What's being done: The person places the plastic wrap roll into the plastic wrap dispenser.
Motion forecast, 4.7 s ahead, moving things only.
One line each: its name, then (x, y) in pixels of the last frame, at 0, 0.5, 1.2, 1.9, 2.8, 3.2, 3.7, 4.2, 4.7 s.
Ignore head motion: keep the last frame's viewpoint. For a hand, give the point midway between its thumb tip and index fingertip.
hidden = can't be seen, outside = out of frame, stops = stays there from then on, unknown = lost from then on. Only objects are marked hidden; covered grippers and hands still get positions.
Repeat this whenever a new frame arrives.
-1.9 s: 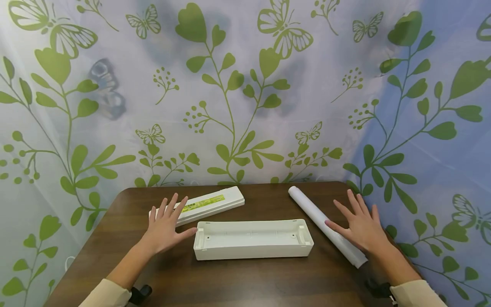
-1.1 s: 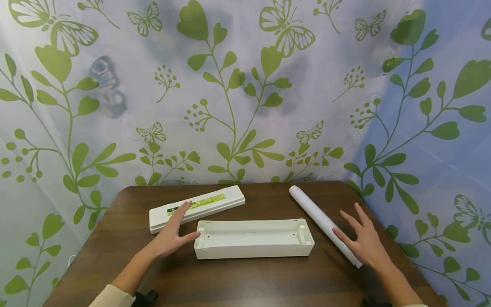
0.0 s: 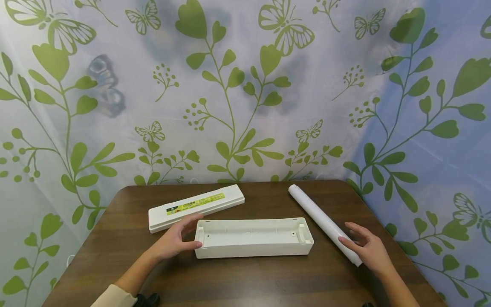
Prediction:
white plastic wrap roll: (325, 223) (325, 223) (325, 223) (325, 223) (325, 223) (324, 223) (324, 220) (322, 216) (319, 210)
right hand: (347, 231) (346, 234) (340, 233) (339, 233) (339, 234) (339, 233) (339, 230) (337, 225) (336, 218)

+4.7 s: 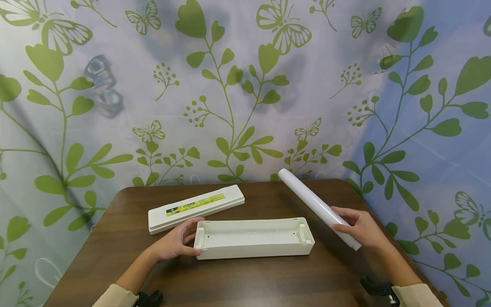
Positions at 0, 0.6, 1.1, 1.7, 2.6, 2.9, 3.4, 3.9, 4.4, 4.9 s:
white plastic wrap roll: (319, 209) (313, 204) (302, 202) (287, 204) (275, 204) (272, 206) (266, 210) (262, 217) (259, 222) (258, 226)
right hand: (336, 218) (331, 213) (321, 211) (309, 212) (297, 212) (295, 213) (291, 217) (289, 221) (287, 225) (285, 228)

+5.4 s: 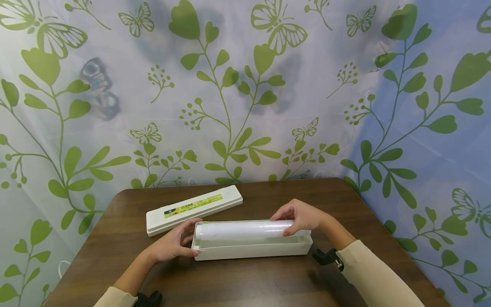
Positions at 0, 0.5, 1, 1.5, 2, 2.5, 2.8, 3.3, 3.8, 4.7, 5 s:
right hand: (280, 229) (278, 231) (278, 232) (278, 232) (278, 233) (278, 234) (278, 235) (279, 233) (285, 230) (308, 218) (309, 220)

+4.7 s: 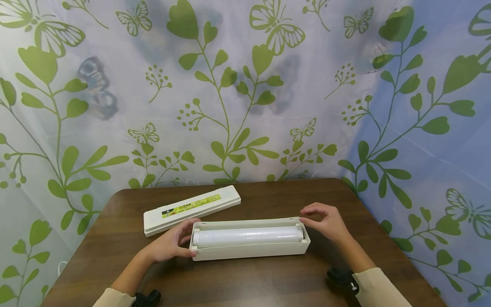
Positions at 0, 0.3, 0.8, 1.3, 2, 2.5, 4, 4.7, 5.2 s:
left hand: (201, 238) (201, 238) (201, 237) (201, 237) (200, 236) (195, 232) (168, 221) (157, 212) (156, 212)
right hand: (306, 218) (307, 220) (308, 221) (306, 225) (305, 228) (302, 230) stops

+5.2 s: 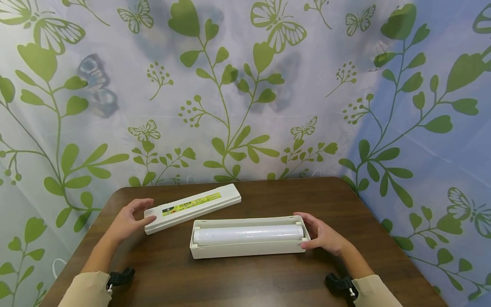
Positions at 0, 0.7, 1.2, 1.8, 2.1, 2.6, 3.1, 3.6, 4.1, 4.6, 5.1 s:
left hand: (157, 210) (157, 217) (155, 219) (156, 220) (157, 220) (157, 221) (157, 222) (157, 223) (158, 222) stops

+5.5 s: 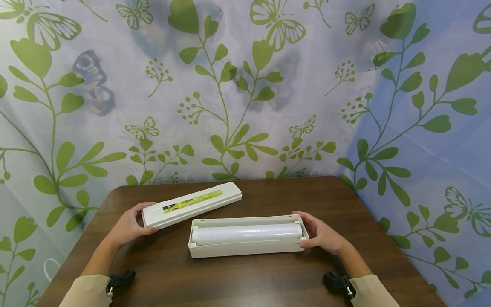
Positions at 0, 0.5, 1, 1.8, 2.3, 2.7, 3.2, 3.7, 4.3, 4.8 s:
white dispenser lid with yellow-green label: (193, 201) (195, 202) (195, 202) (195, 197) (199, 193) (204, 194) (212, 195) (221, 197) (230, 202) (235, 206)
left hand: (159, 217) (161, 217) (161, 217) (160, 214) (161, 211) (165, 211) (171, 211) (179, 213) (187, 215) (191, 217)
right hand: (300, 228) (300, 228) (300, 229) (300, 228) (301, 229) (301, 227) (302, 217) (301, 209) (296, 203) (294, 202)

